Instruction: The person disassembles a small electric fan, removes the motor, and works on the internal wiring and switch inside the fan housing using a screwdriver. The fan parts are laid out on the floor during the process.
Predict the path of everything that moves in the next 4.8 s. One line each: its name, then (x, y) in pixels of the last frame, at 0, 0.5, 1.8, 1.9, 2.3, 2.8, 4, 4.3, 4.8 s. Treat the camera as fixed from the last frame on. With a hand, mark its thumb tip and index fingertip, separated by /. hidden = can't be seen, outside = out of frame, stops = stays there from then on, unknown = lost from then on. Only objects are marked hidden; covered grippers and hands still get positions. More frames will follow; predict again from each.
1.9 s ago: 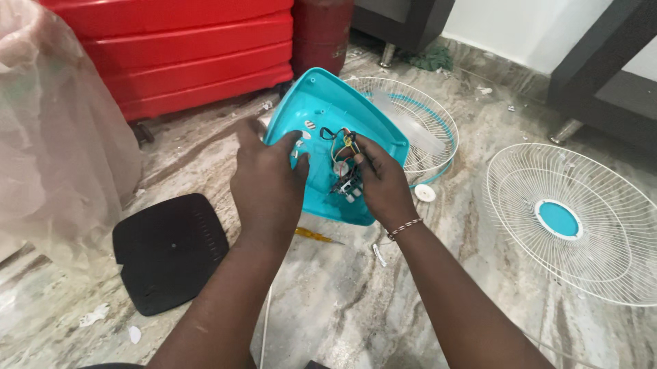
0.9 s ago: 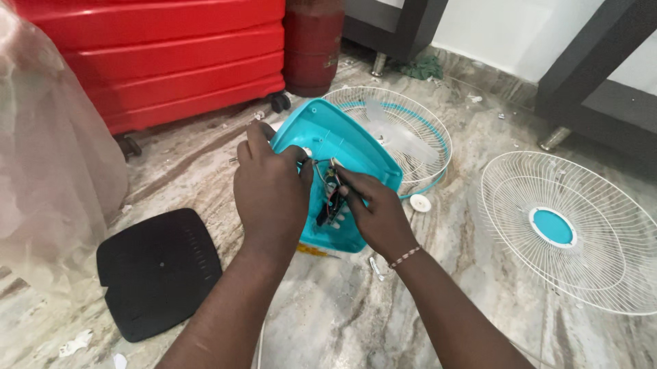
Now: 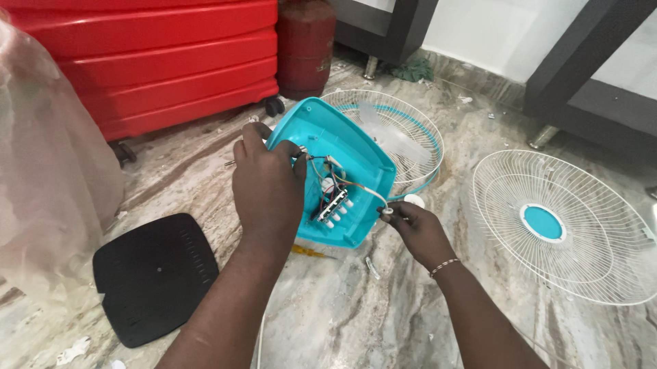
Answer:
teal plastic fan base housing: (334, 172) (338, 175) (332, 174) (332, 174) (338, 175) (342, 182) (348, 177) (346, 179) (352, 179)
black switch assembly with white buttons: (333, 206) (338, 209) (355, 201) (352, 200) (332, 186) (330, 192) (344, 193) (345, 188) (363, 179)
left hand: (303, 161)/(292, 153) (317, 168)/(308, 158) (341, 200)/(339, 197) (334, 198)/(333, 197) (320, 175)/(318, 172) (317, 185)/(321, 172) (327, 188)/(333, 180) (325, 183)/(335, 176) (311, 179)/(338, 139)
right hand: (390, 218)/(384, 209) (380, 208)/(381, 206) (376, 199)/(367, 201) (376, 198)/(367, 202) (377, 198)/(369, 200) (375, 211)/(384, 202) (363, 204)/(361, 196) (362, 201)/(359, 172) (369, 189)/(369, 174)

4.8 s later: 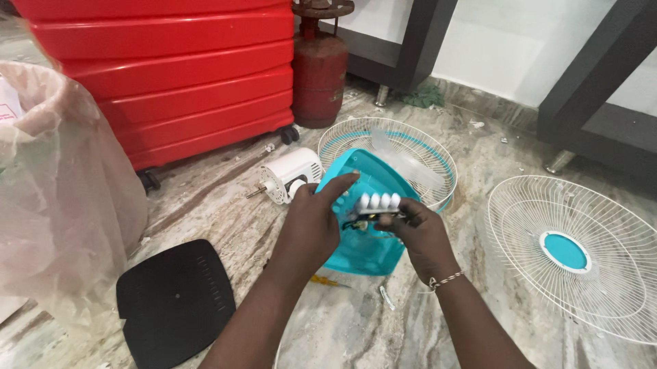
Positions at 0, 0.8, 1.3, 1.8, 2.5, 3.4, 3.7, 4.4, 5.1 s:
teal plastic fan base housing: (368, 212) (369, 212) (374, 214) (374, 224) (374, 226) (372, 217) (372, 218) (350, 203) (345, 201)
black switch assembly with white buttons: (377, 210) (360, 218) (359, 215) (355, 223) (355, 220) (355, 211) (354, 213) (328, 200) (322, 199)
left hand: (327, 212)/(353, 175) (341, 212)/(339, 177) (359, 221)/(340, 183) (358, 231)/(339, 188) (359, 230)/(341, 192) (360, 222)/(337, 187) (360, 220)/(335, 186) (335, 202)/(306, 173) (328, 203)/(299, 171)
right hand: (383, 220)/(383, 205) (364, 203)/(375, 217) (358, 202)/(370, 217) (353, 212)/(366, 227) (356, 211)/(364, 221) (343, 257)/(358, 237) (347, 254)/(358, 238) (400, 258)/(399, 260) (292, 314)/(281, 302)

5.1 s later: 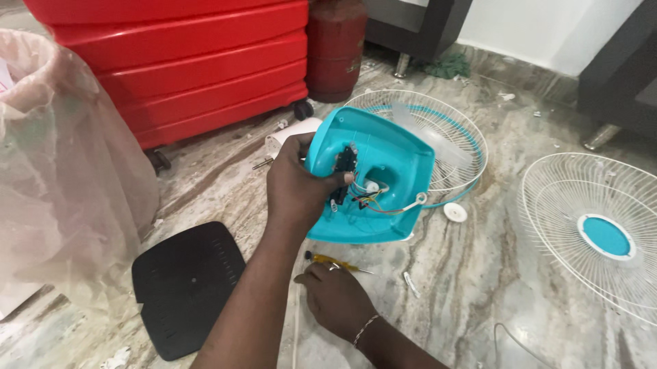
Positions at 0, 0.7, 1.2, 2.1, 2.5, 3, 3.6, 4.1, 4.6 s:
teal plastic fan base housing: (370, 176) (368, 173) (367, 173) (363, 176) (360, 181) (370, 192) (370, 195) (369, 191) (371, 172)
black switch assembly with white buttons: (344, 174) (345, 170) (344, 170) (334, 174) (331, 183) (349, 180) (355, 182) (354, 182) (347, 170)
left hand: (351, 178)/(318, 143) (352, 176)/(319, 141) (350, 175)/(318, 141) (340, 176)/(307, 140) (337, 182)/(310, 142) (352, 187)/(326, 149) (358, 191)/(334, 154) (358, 188)/(335, 152) (352, 173)/(326, 136)
right hand: (310, 296)/(299, 283) (288, 276)/(285, 262) (307, 247)/(306, 234) (339, 287)/(339, 287) (349, 207)/(344, 203) (375, 161)/(366, 163) (377, 166)/(367, 167) (389, 167)/(383, 164) (366, 253)/(362, 255)

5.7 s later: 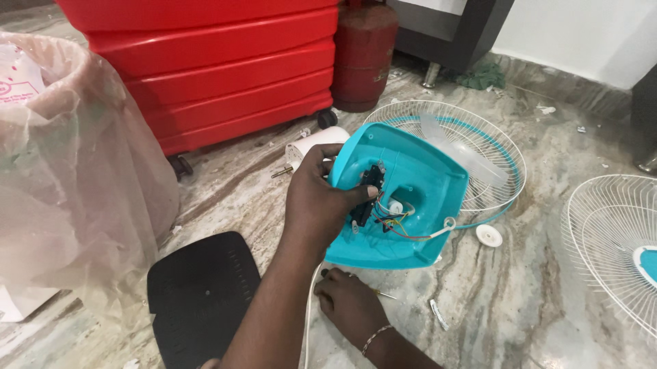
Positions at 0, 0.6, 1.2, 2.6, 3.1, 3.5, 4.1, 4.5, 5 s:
teal plastic fan base housing: (396, 197) (396, 197) (396, 198) (401, 209) stops
black switch assembly with white buttons: (369, 193) (369, 194) (370, 193) (380, 206) stops
left hand: (377, 192)/(349, 150) (376, 194)/(349, 152) (379, 195)/(350, 152) (389, 208)/(359, 170) stops
right hand: (322, 297)/(320, 294) (328, 293)/(331, 283) (372, 298)/(372, 293) (418, 187)/(422, 173) (404, 192)/(408, 179) (402, 193)/(406, 182) (403, 194)/(408, 185) (406, 187)/(410, 178) (402, 186)/(406, 176)

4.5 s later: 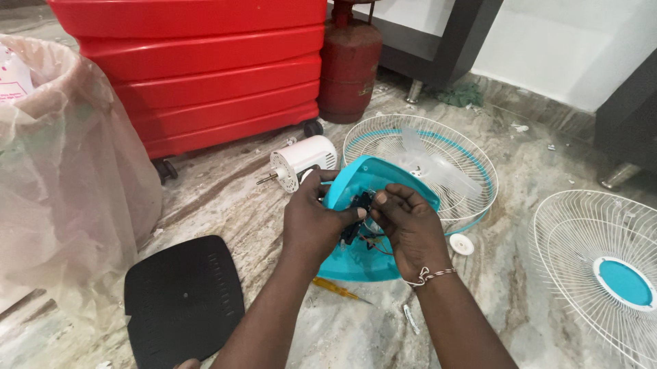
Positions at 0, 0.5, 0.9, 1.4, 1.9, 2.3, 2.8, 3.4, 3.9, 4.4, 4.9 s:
teal plastic fan base housing: (376, 218) (375, 220) (373, 221) (374, 222) (372, 222) (370, 220) (370, 217) (368, 216) (368, 213) (368, 206) (363, 201)
black switch assembly with white buttons: (357, 214) (356, 216) (356, 218) (357, 217) (355, 218) (353, 217) (351, 215) (348, 213) (347, 210) (342, 204) (335, 200)
left hand: (364, 215)/(341, 180) (363, 216)/(339, 182) (364, 217)/(341, 184) (365, 217)/(340, 185) (362, 217)/(339, 185) (361, 217)/(338, 183) (359, 213)/(335, 180) (356, 212)/(335, 178) (355, 208)/(333, 176) (349, 202)/(327, 170) (342, 196)/(319, 163)
right hand: (383, 198)/(387, 190) (378, 196)/(383, 187) (376, 196)/(376, 188) (373, 198)/(373, 197) (372, 200)/(373, 195) (374, 195)/(373, 201) (370, 194)/(369, 186) (369, 192)/(366, 190) (366, 190)/(363, 184) (369, 245)/(370, 244) (336, 300)/(334, 274)

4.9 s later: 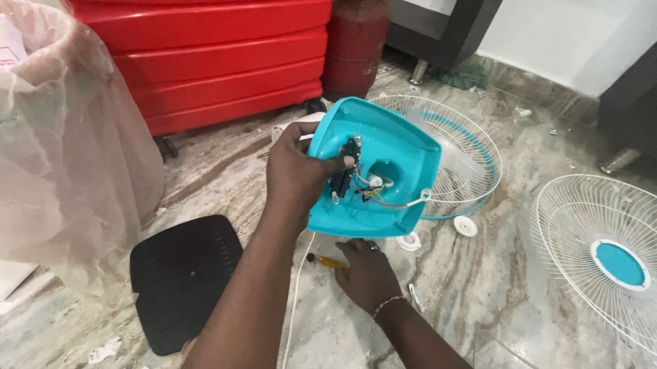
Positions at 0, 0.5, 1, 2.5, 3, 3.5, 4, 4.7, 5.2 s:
teal plastic fan base housing: (374, 169) (372, 169) (371, 177) (389, 188) (387, 188) (388, 189) (387, 190) (383, 191) (384, 195)
black switch assembly with white buttons: (345, 168) (345, 168) (344, 173) (368, 184) (367, 183) (368, 183) (368, 184) (366, 187) (368, 191)
yellow screwdriver: (334, 263) (340, 264) (363, 274) (433, 176) (435, 179) (435, 178) (436, 180) (428, 174) (432, 179)
left hand: (353, 164)/(329, 130) (351, 166)/(327, 133) (350, 171)/(327, 135) (374, 181)/(352, 152) (373, 181)/(351, 151) (374, 180)/(352, 151) (374, 181)/(351, 152) (373, 183)/(351, 156) (375, 187)/(352, 160)
right hand: (340, 272)/(339, 246) (344, 271)/(344, 261) (360, 282)/(360, 265) (428, 182)/(426, 168) (433, 184)/(432, 170) (433, 183)/(430, 169) (432, 182)/(433, 168) (431, 186)/(443, 169) (428, 176)/(437, 183)

